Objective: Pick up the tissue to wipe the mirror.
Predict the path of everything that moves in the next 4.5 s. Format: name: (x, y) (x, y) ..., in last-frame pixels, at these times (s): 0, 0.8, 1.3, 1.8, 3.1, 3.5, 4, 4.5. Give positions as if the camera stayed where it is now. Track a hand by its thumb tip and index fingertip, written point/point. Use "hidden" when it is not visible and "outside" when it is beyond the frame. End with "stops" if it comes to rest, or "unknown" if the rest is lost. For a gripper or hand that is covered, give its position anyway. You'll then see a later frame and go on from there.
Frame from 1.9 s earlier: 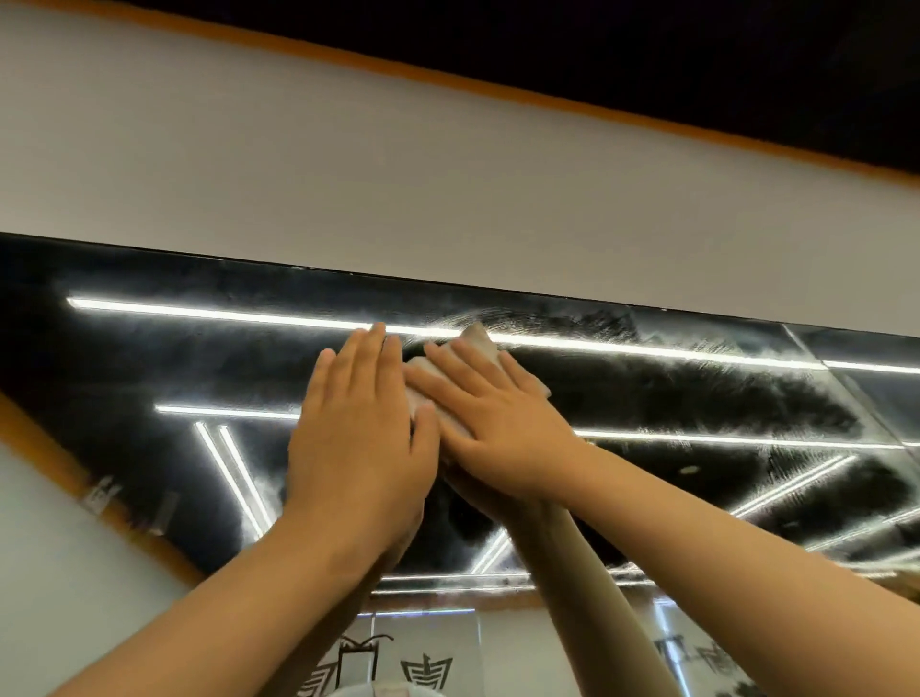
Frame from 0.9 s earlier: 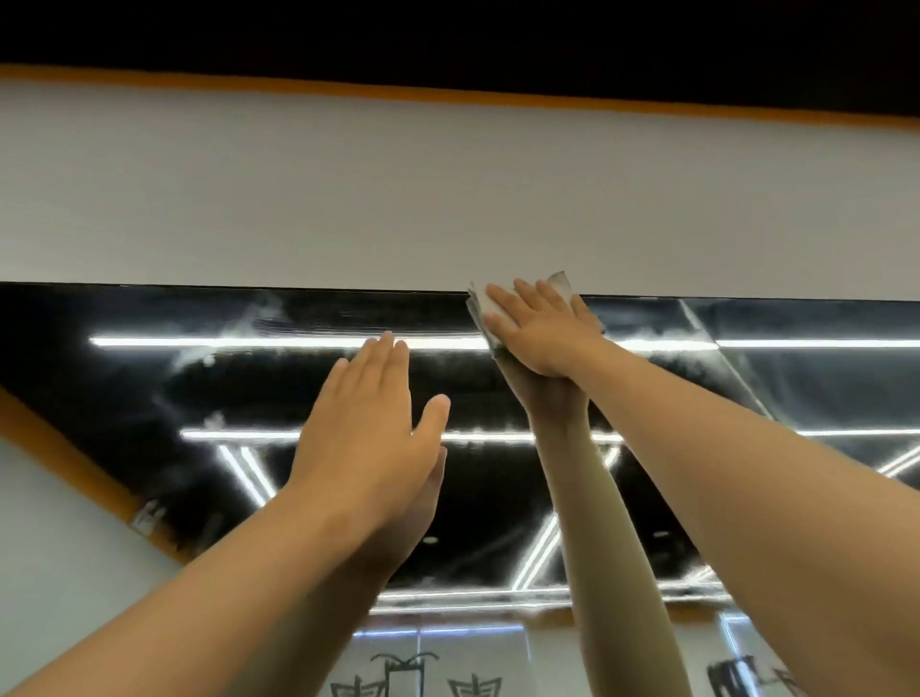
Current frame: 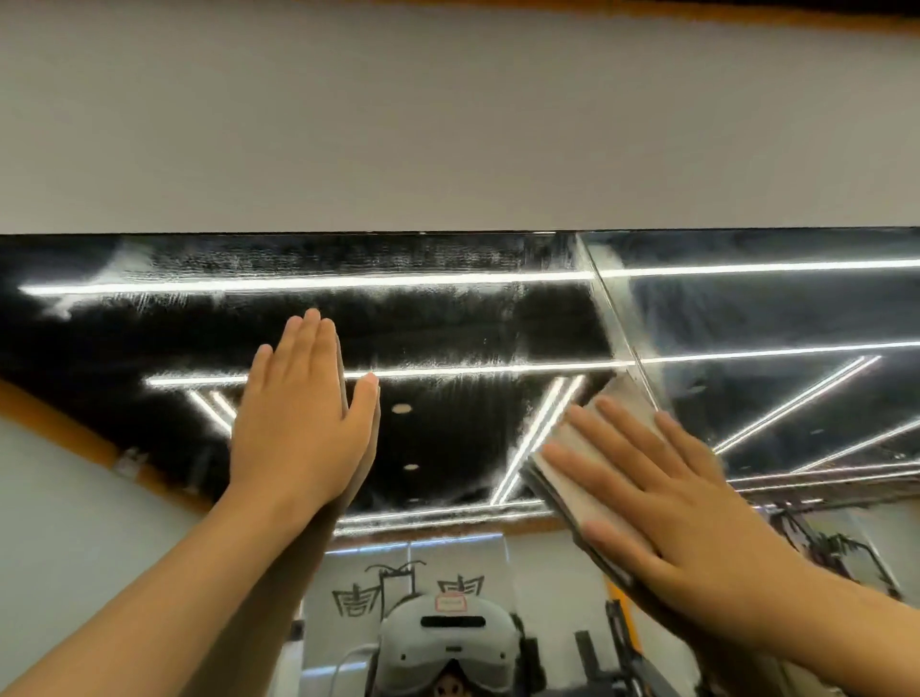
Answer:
folded white tissue: (611, 463) (485, 400) (623, 329) (582, 252) (758, 262) (859, 375) (739, 308) (666, 252)
left hand: (365, 367)/(322, 309) (381, 341)/(346, 300) (575, 331)/(540, 288) (616, 348)/(574, 285) (682, 357)/(639, 308) (682, 358)/(635, 310) (695, 355)/(641, 300) (661, 384)/(588, 311)
right hand: (584, 511)/(545, 435) (437, 451)/(399, 392) (586, 345)/(560, 301) (550, 248)/(544, 216) (726, 265)/(706, 232) (849, 402)/(772, 342) (712, 320)/(686, 276) (634, 255)/(621, 222)

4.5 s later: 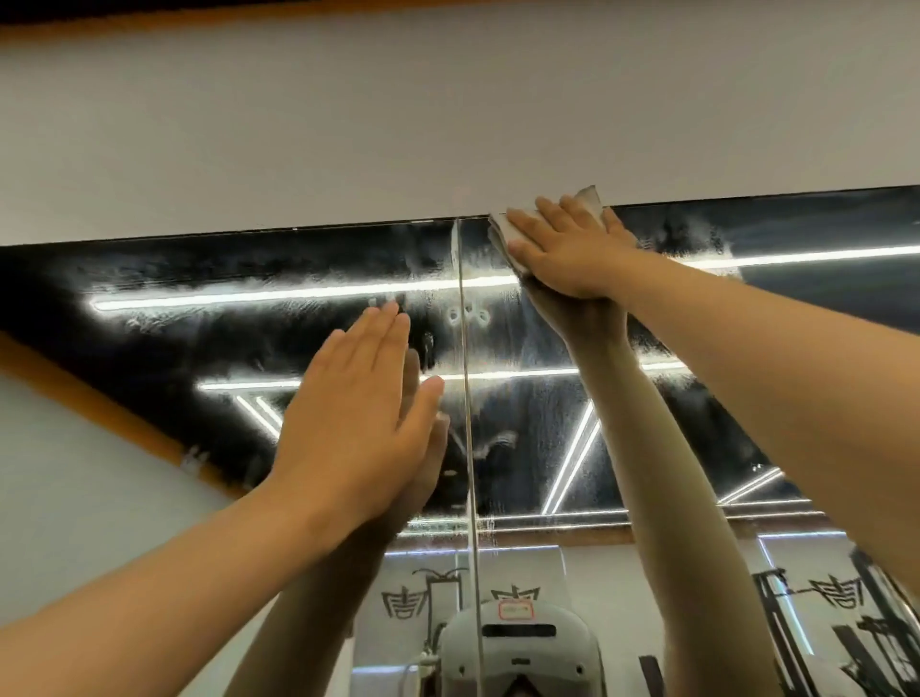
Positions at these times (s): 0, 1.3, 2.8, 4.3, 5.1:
folded white tissue: (556, 234) (491, 263) (797, 387) outside outside
left hand: (434, 377)/(405, 300) (399, 383)/(371, 316) (441, 607)/(406, 497) outside/(411, 656) outside/(407, 654)
right hand: (513, 239)/(510, 206) (451, 269)/(456, 231) (746, 389)/(755, 334) outside outside

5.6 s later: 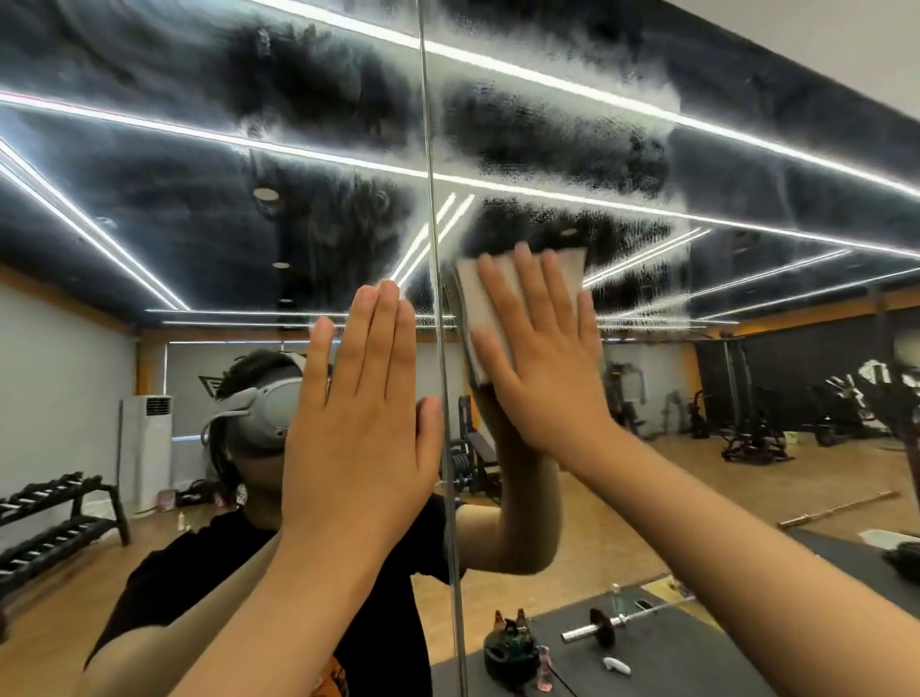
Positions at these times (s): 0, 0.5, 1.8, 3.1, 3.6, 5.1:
folded white tissue: (520, 312) (477, 370) (523, 579) (652, 606) outside (497, 573)
left hand: (430, 387)/(392, 294) (407, 492)/(355, 397) (404, 548)/(351, 459) (404, 551)/(348, 464) (403, 550)/(352, 466) (444, 670)/(400, 574)
right hand: (480, 325)/(489, 256) (432, 390)/(443, 316) (473, 598)/(493, 510) (625, 616)/(628, 541) outside/(516, 635) (456, 623)/(425, 541)

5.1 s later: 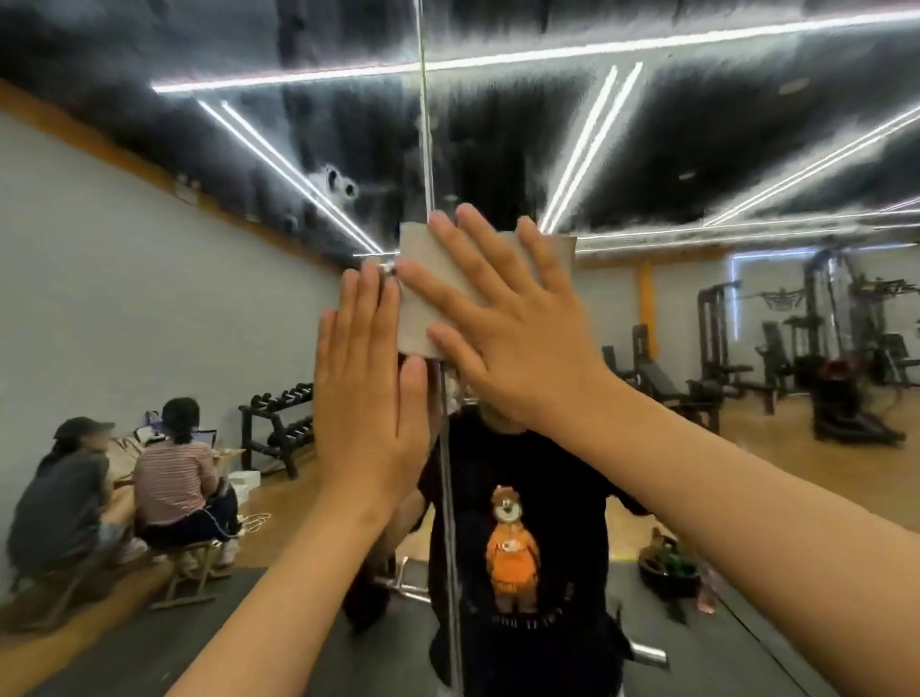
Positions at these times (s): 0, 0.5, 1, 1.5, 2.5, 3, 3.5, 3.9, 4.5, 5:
folded white tissue: (482, 290) (502, 512) (557, 489) (642, 628) (776, 689) (803, 459) (602, 620) (689, 689) (491, 658) outside
left hand: (411, 342)/(383, 271) (430, 620)/(398, 522) (458, 609)/(400, 512) (463, 604)/(395, 511) (457, 586)/(392, 510) outside/(435, 622) outside/(432, 639) outside outside outside
right hand: (433, 319)/(409, 252) (457, 553)/(420, 466) (508, 518)/(480, 433) (599, 644)/(573, 567) outside/(727, 618) (777, 482)/(776, 386) (557, 651)/(536, 562) outside/(628, 618) (448, 692)/(442, 610) outside/(683, 639)

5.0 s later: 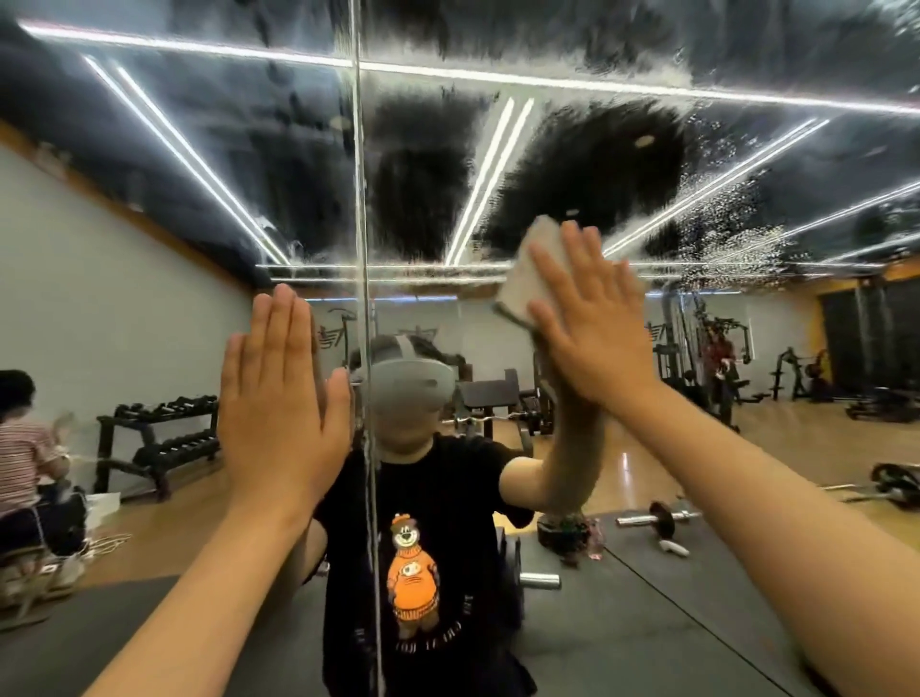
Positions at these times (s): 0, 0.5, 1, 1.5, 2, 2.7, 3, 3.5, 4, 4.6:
folded white tissue: (561, 283) (649, 369) (624, 424) (522, 432) (541, 340) (449, 488) (466, 321) (403, 423) (589, 505) (412, 625)
left hand: (335, 364)/(290, 296) (376, 408)/(323, 337) (396, 512)/(348, 440) (390, 512)/(347, 441) (390, 513)/(346, 444) (386, 516)/(352, 445) (389, 515)/(355, 445) (373, 535)/(324, 464) (388, 597)/(348, 525) (349, 652)/(311, 569)
right hand: (537, 299)/(541, 242) (617, 385)/(631, 324) (592, 445)/(589, 384) (492, 458)/(487, 394) (509, 364)/(489, 308) (436, 529)/(394, 479) (433, 344)/(410, 290) (367, 462)/(349, 392) (568, 527)/(545, 468) (371, 665)/(380, 576)

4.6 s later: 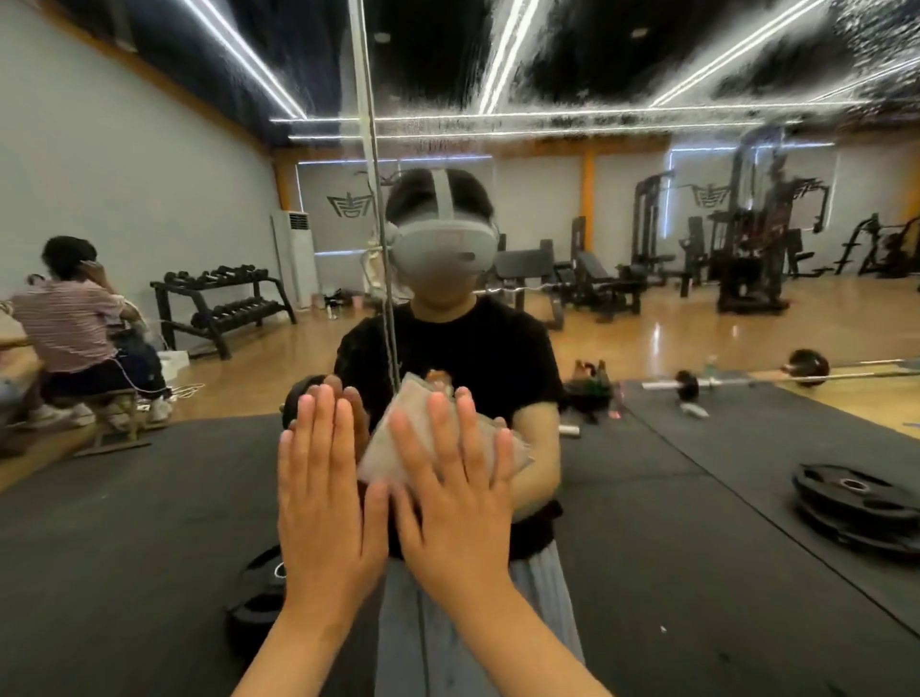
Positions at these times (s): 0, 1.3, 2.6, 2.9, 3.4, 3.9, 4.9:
folded white tissue: (436, 443) (576, 500) (472, 448) (472, 448) (479, 578) (564, 539) (682, 505)
left hand: (376, 459)/(335, 391) (395, 485)/(367, 417) (400, 488)/(371, 416) (401, 491)/(365, 424) (379, 519)/(338, 464) (383, 525)/(345, 473) (381, 526)/(338, 470)
right hand: (398, 472)/(403, 400) (558, 512)/(566, 456) (443, 466)/(432, 401) (425, 482)/(409, 422) (445, 615)/(413, 573) (528, 559)/(498, 514) (646, 517)/(634, 471)

